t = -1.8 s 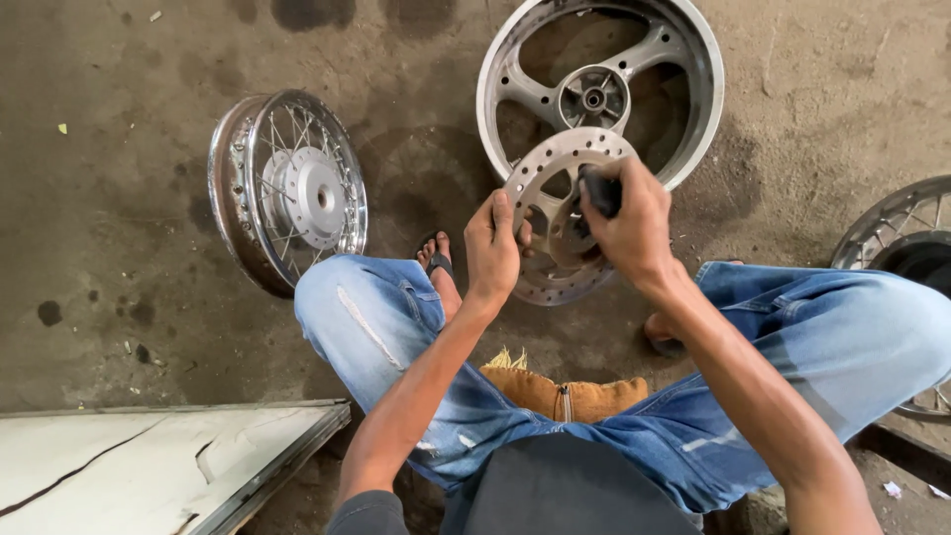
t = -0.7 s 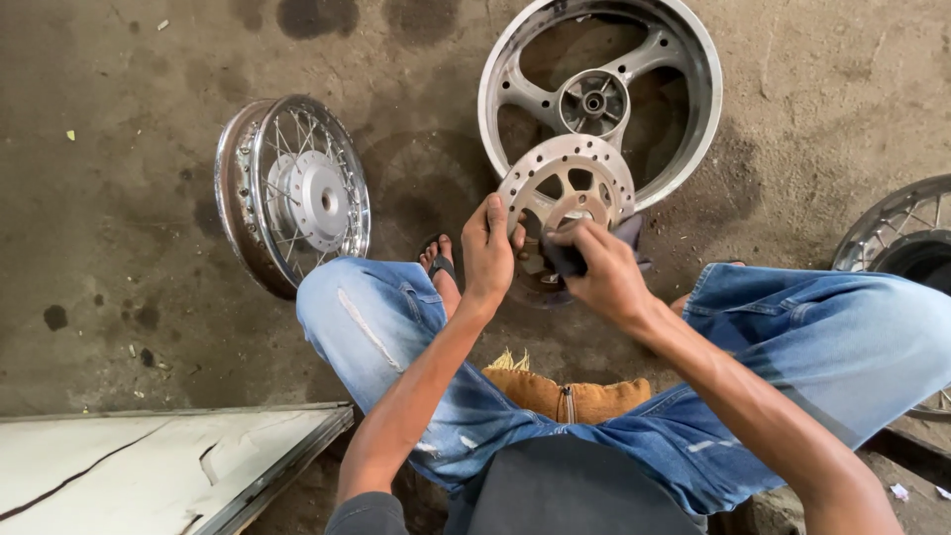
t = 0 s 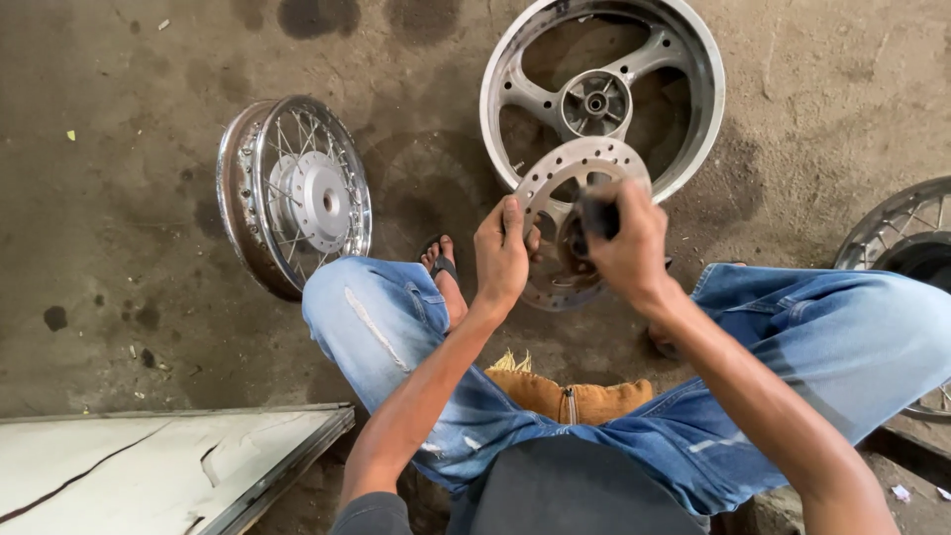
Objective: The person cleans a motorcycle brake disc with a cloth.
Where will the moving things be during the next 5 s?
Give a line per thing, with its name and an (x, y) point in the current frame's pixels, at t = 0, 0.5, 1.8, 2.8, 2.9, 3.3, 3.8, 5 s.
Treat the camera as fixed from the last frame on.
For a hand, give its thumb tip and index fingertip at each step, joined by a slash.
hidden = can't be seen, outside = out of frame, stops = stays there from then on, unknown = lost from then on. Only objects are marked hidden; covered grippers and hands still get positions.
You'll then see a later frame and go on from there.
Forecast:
drilled metal brake disc: (576, 224) (578, 233) (578, 240) (576, 242) (565, 234) (545, 212) (578, 243) (570, 241)
dark gray cloth: (596, 223) (621, 200) (606, 203) (613, 207) (626, 203) (627, 199) (645, 194) (595, 194)
left hand: (510, 198)/(535, 215) (528, 201)/(542, 220) (525, 202)/(538, 221) (515, 206)/(533, 221) (498, 203)/(517, 220) (455, 199)/(482, 210) (502, 204)/(526, 212) (514, 206)/(520, 233)
right hand: (582, 213)/(595, 196) (612, 170)/(627, 158) (594, 217)/(582, 186) (607, 217)/(590, 191) (620, 205)/(612, 179) (628, 188)/(634, 167) (640, 189)/(637, 178) (587, 204)/(583, 178)

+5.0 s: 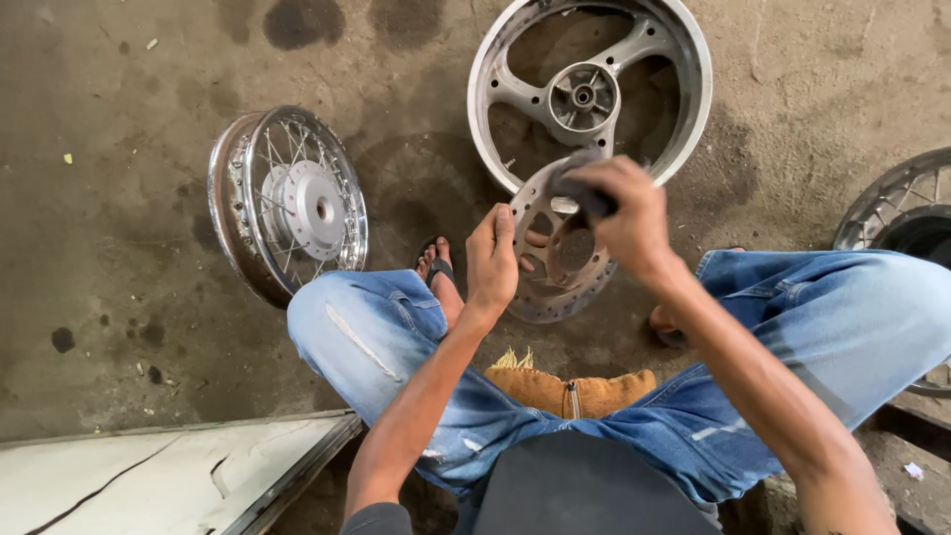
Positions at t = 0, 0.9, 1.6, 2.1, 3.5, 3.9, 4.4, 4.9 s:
drilled metal brake disc: (562, 239) (564, 239) (556, 227) (559, 230) (557, 224) (558, 232) (566, 230) (543, 219)
dark gray cloth: (584, 190) (620, 180) (583, 180) (593, 181) (599, 169) (583, 178) (598, 177) (603, 184)
left hand: (504, 207)/(513, 233) (508, 205)/(530, 219) (493, 201)/(511, 227) (494, 202)/(520, 222) (491, 200)/(512, 223) (499, 202)/(518, 223) (501, 203)/(524, 224) (469, 205)/(492, 221)
right hand: (577, 201)/(570, 176) (612, 191)/(608, 168) (560, 227)/(551, 187) (591, 214)/(575, 172) (589, 204)/(579, 163) (572, 232)/(551, 193) (594, 185)/(609, 158) (604, 195)/(602, 167)

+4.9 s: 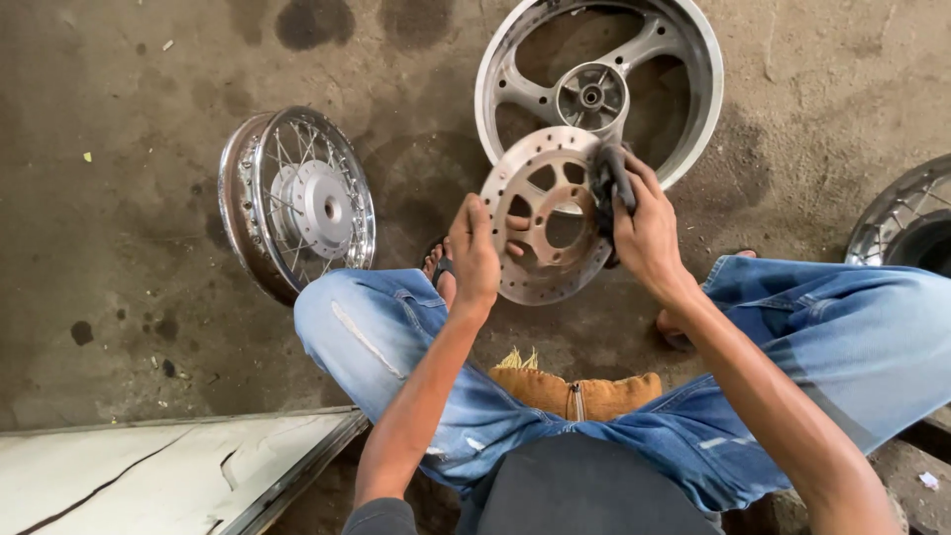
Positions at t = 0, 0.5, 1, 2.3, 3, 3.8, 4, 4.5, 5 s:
drilled metal brake disc: (550, 217) (557, 231) (555, 225) (547, 199) (554, 210) (559, 211) (563, 196) (558, 208) (562, 212)
dark gray cloth: (611, 181) (598, 162) (587, 162) (577, 214) (580, 171) (592, 171) (575, 195) (631, 163) (597, 172)
left hand: (474, 202)/(498, 218) (490, 206)/(509, 228) (485, 206)/(506, 225) (482, 196)/(511, 194) (503, 203)/(517, 226) (503, 199)/(511, 227) (497, 196)/(511, 222) (497, 201)/(522, 216) (507, 206)/(536, 210)
right hand: (612, 193)/(611, 164) (594, 221)/(567, 166) (592, 200)/(578, 164) (558, 280)/(524, 241) (564, 221)/(551, 173) (562, 235)/(548, 184) (544, 276)/(523, 240) (600, 210)/(586, 161) (603, 217)/(593, 162)

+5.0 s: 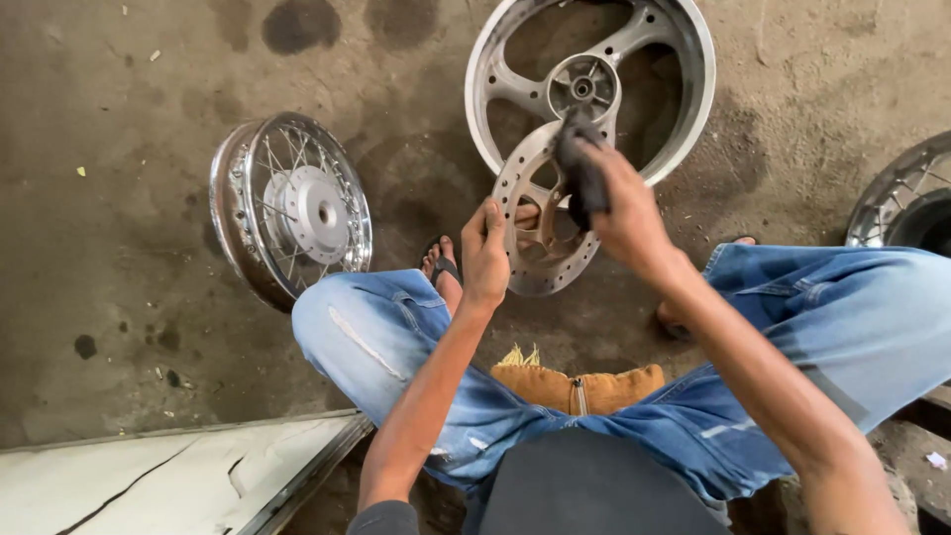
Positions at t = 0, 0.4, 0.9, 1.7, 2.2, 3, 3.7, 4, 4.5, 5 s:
drilled metal brake disc: (548, 208) (555, 212) (547, 198) (504, 177) (501, 180) (529, 187) (480, 164) (515, 181) (548, 186) (551, 193)
dark gray cloth: (581, 166) (619, 153) (598, 139) (518, 240) (542, 225) (588, 169) (604, 202) (605, 173) (578, 183) (564, 206)
left hand: (492, 205)/(522, 208) (497, 203)/(518, 218) (497, 192)/(514, 203) (447, 195)/(471, 210) (428, 197)/(454, 187) (460, 206)/(470, 232) (396, 209)/(422, 192) (433, 208)/(457, 213) (477, 202)/(499, 217) (484, 203)/(512, 206)
right hand: (590, 211)/(576, 156) (589, 179)/(612, 122) (574, 182)/(583, 126) (540, 274)/(511, 235) (566, 230)/(563, 219) (605, 185)/(608, 160) (606, 210)/(613, 173) (605, 182)/(617, 137) (563, 213)/(564, 160) (569, 220)/(563, 182)

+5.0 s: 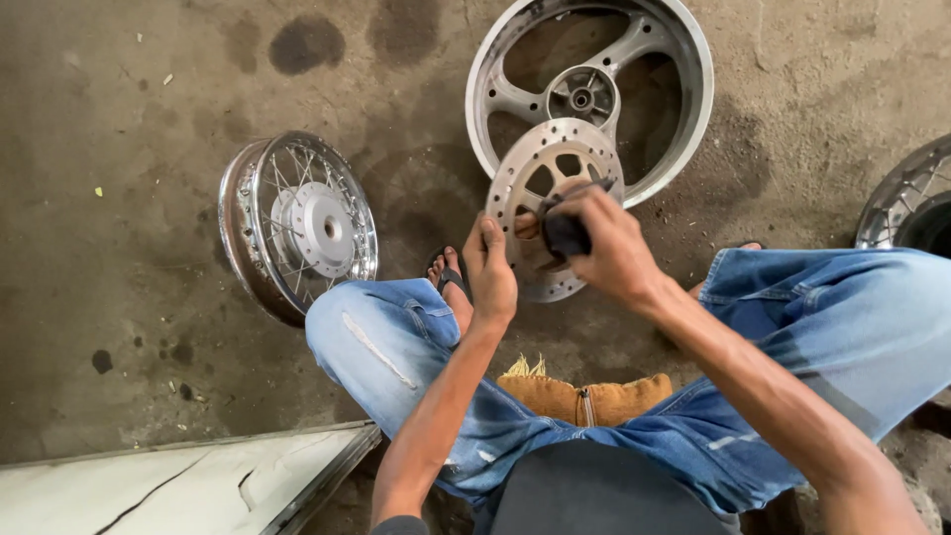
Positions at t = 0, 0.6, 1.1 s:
dark gray cloth: (568, 223) (565, 236) (585, 190)
right hand: (573, 236)/(566, 200) (576, 246)/(563, 214) (592, 204)/(585, 173)

